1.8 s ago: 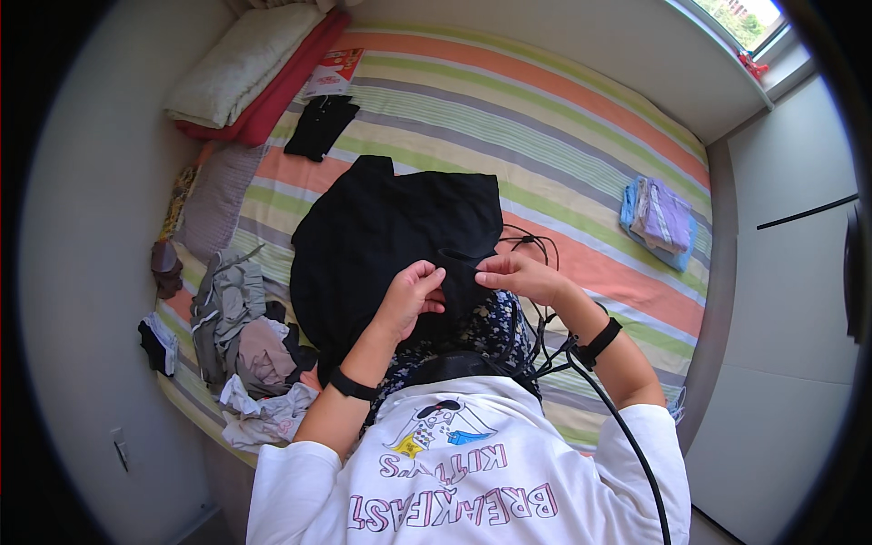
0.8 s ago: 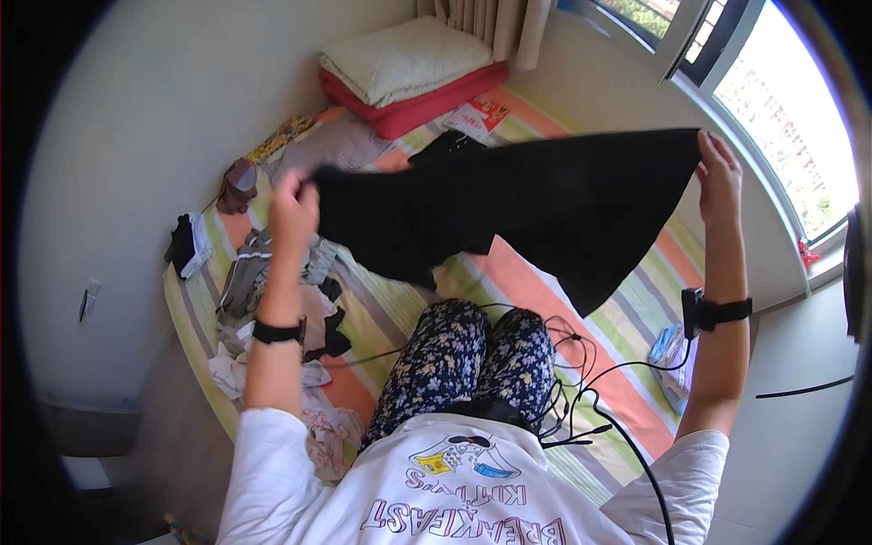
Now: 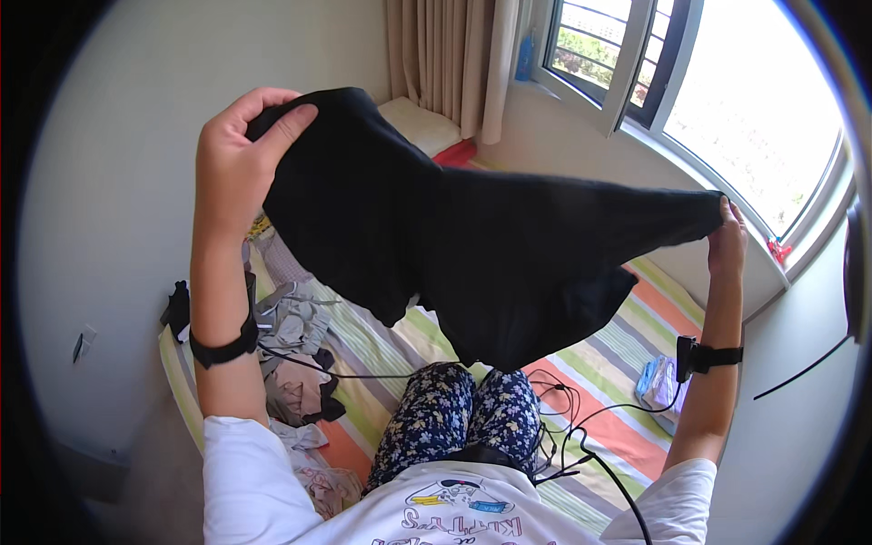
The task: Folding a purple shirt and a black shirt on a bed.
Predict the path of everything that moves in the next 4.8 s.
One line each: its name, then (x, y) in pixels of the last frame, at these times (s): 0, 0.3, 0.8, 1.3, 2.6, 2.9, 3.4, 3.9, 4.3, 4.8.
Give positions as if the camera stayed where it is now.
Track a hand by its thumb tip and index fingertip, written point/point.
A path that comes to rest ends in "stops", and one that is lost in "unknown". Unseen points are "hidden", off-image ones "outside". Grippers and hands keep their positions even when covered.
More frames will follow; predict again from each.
black T-shirt: (477, 252) (487, 294) (565, 276) (660, 261) (489, 297) (506, 272) (538, 233) (518, 211) (534, 175) (462, 248)
left hand: (308, 111)/(299, 108) (411, 153)/(407, 146) (500, 331)/(508, 246) (537, 316)/(537, 281) (480, 189)/(485, 192) (435, 192)/(434, 184) (393, 84)/(388, 91) (350, 55)/(348, 64) (291, 7)/(301, 19) (305, 108)/(300, 128)
right hand: (724, 197)/(717, 193) (694, 220)/(702, 211) (606, 196)/(592, 182) (784, 129)/(761, 111) (602, 280)/(596, 273) (664, 226)/(663, 205) (728, 178)/(729, 175) (740, 151)/(741, 151) (774, 119)/(773, 127) (623, 132)/(632, 142)

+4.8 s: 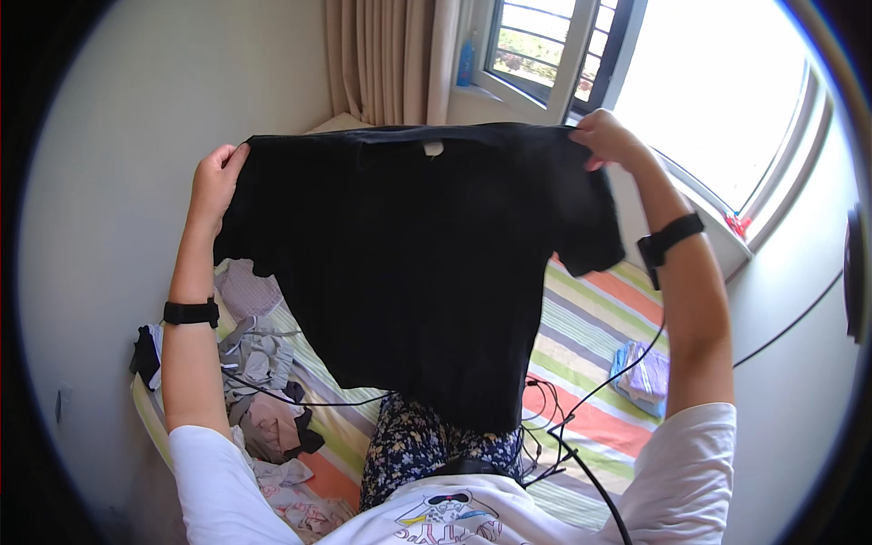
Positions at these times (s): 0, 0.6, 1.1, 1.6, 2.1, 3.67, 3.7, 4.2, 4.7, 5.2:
black T-shirt: (416, 266) (463, 248) (466, 306) (463, 310) (460, 311) (499, 210) (500, 201) (465, 279) (498, 164) (455, 303)
left hand: (242, 140)/(239, 162) (500, 343)/(493, 320) (386, 356)/(380, 350) (376, 336)/(366, 336) (356, 341)/(357, 343) (296, 132)/(293, 134) (283, 119)/(282, 120) (356, 157)/(354, 153) (330, 131)/(333, 116) (367, 358)/(368, 351)
right hand: (571, 132)/(581, 141) (570, 147)/(559, 141) (574, 353)/(569, 359) (522, 390)/(518, 405) (515, 391)/(515, 404) (723, 192)/(717, 182) (736, 186)/(728, 174) (665, 164)/(660, 161) (706, 181)/(702, 176) (564, 369)/(562, 369)

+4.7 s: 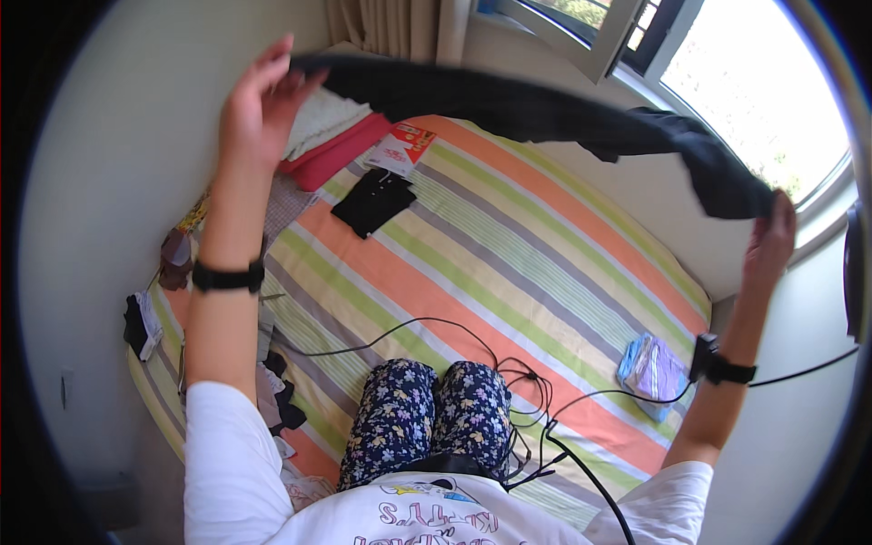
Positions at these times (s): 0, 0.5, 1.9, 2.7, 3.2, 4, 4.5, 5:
black T-shirt: (525, 112) (458, 267) (459, 281) (451, 281) (451, 280) (453, 282) stops
left hand: (279, 70)/(285, 50) (355, 323)/(357, 315) (343, 330)/(343, 327) (356, 292)/(356, 290) (351, 288)/(353, 289) (343, 272)/(346, 274) (356, 321)/(351, 336) (352, 318)/(340, 314)
right hand: (781, 199)/(776, 189) (571, 357)/(569, 356) (555, 373)/(561, 379) (551, 277)/(557, 285) (564, 284)/(573, 291) (571, 291)/(576, 306) (545, 369)/(552, 374) (557, 359)/(566, 356)

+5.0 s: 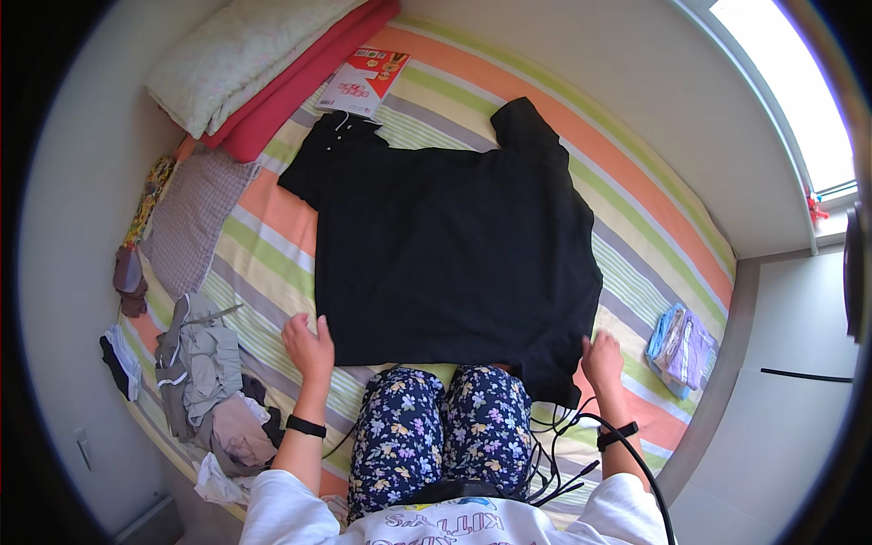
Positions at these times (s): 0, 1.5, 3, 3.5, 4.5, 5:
left hand: (327, 318)/(313, 315) (434, 289)/(436, 259) (348, 128)/(334, 137) (335, 139)/(328, 151) (395, 207)/(390, 179) (418, 296)/(416, 264)
right hand: (580, 341)/(591, 336) (462, 296)/(457, 268) (474, 193)/(477, 163) (568, 150)/(583, 149) (508, 204)/(510, 184) (474, 275)/(474, 250)

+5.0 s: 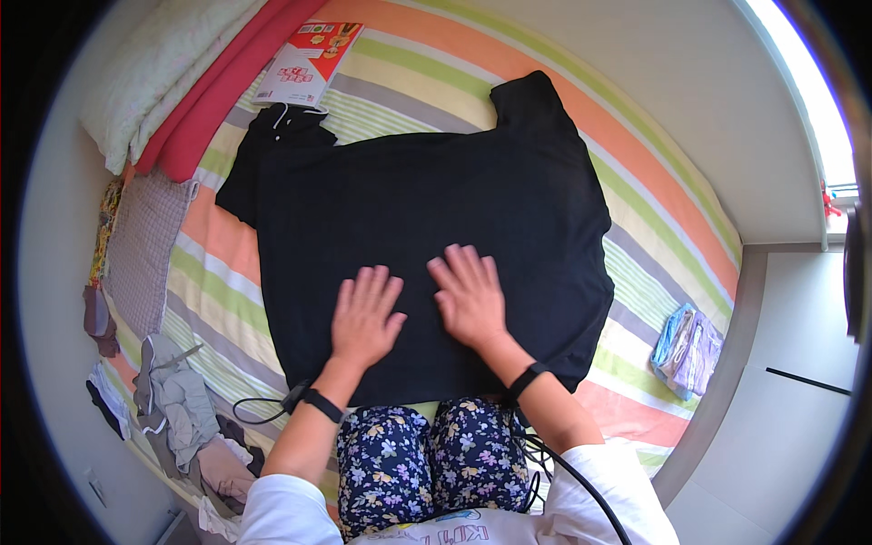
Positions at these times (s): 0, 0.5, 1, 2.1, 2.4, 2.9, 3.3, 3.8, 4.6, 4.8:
black T-shirt: (429, 252) (429, 252) (429, 252) (441, 255) (441, 257) (436, 224) stops
left hand: (391, 317)/(385, 279) (379, 355)/(372, 320) (281, 359)/(257, 338) (298, 373)/(284, 365) (281, 362)/(279, 347) (254, 267)/(256, 263) (279, 310)/(268, 306) (280, 305)/(276, 306) (287, 263)/(270, 265) (280, 265)/(267, 266)
right hand: (455, 291)/(453, 260) (471, 341)/(464, 310) (607, 360)/(614, 356) (564, 395)/(561, 400) (610, 363)/(616, 367) (631, 211)/(621, 209) (591, 296)/(601, 285) (604, 279)/(606, 285) (539, 209)/(527, 180) (533, 197)/(534, 171)

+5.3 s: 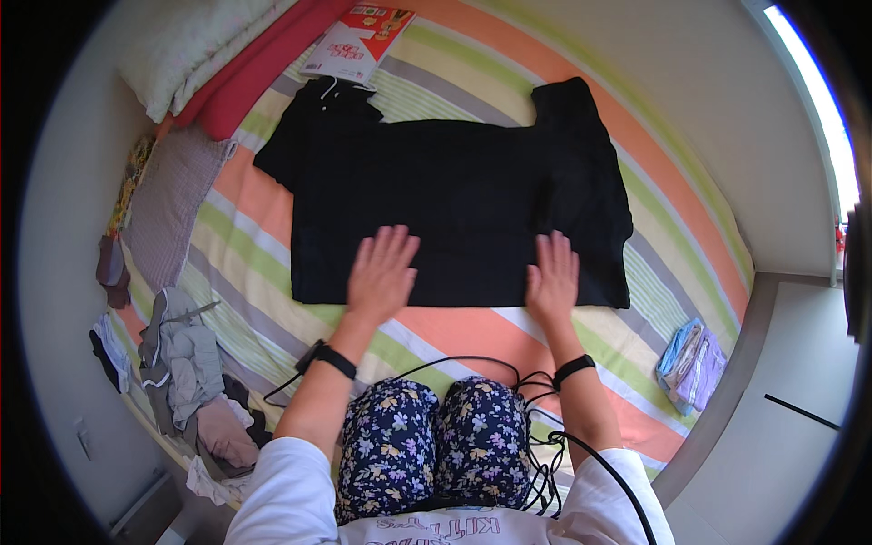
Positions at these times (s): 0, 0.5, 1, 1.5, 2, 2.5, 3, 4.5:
black T-shirt: (461, 213) (461, 213) (461, 213) (461, 213) (458, 224) (459, 218) (472, 240) (458, 244)
left hand: (407, 271)/(406, 236) (427, 291)/(427, 255) (335, 252)/(318, 220) (316, 203)/(304, 172) (348, 158)/(347, 122) (331, 145)/(328, 134) (323, 221)/(330, 210) (307, 169)/(303, 184)
right hand: (536, 268)/(547, 239) (458, 294)/(456, 259) (595, 272)/(612, 250) (630, 224)/(639, 216) (565, 104)/(595, 99) (648, 139)/(648, 138) (624, 299)/(620, 281) unknown

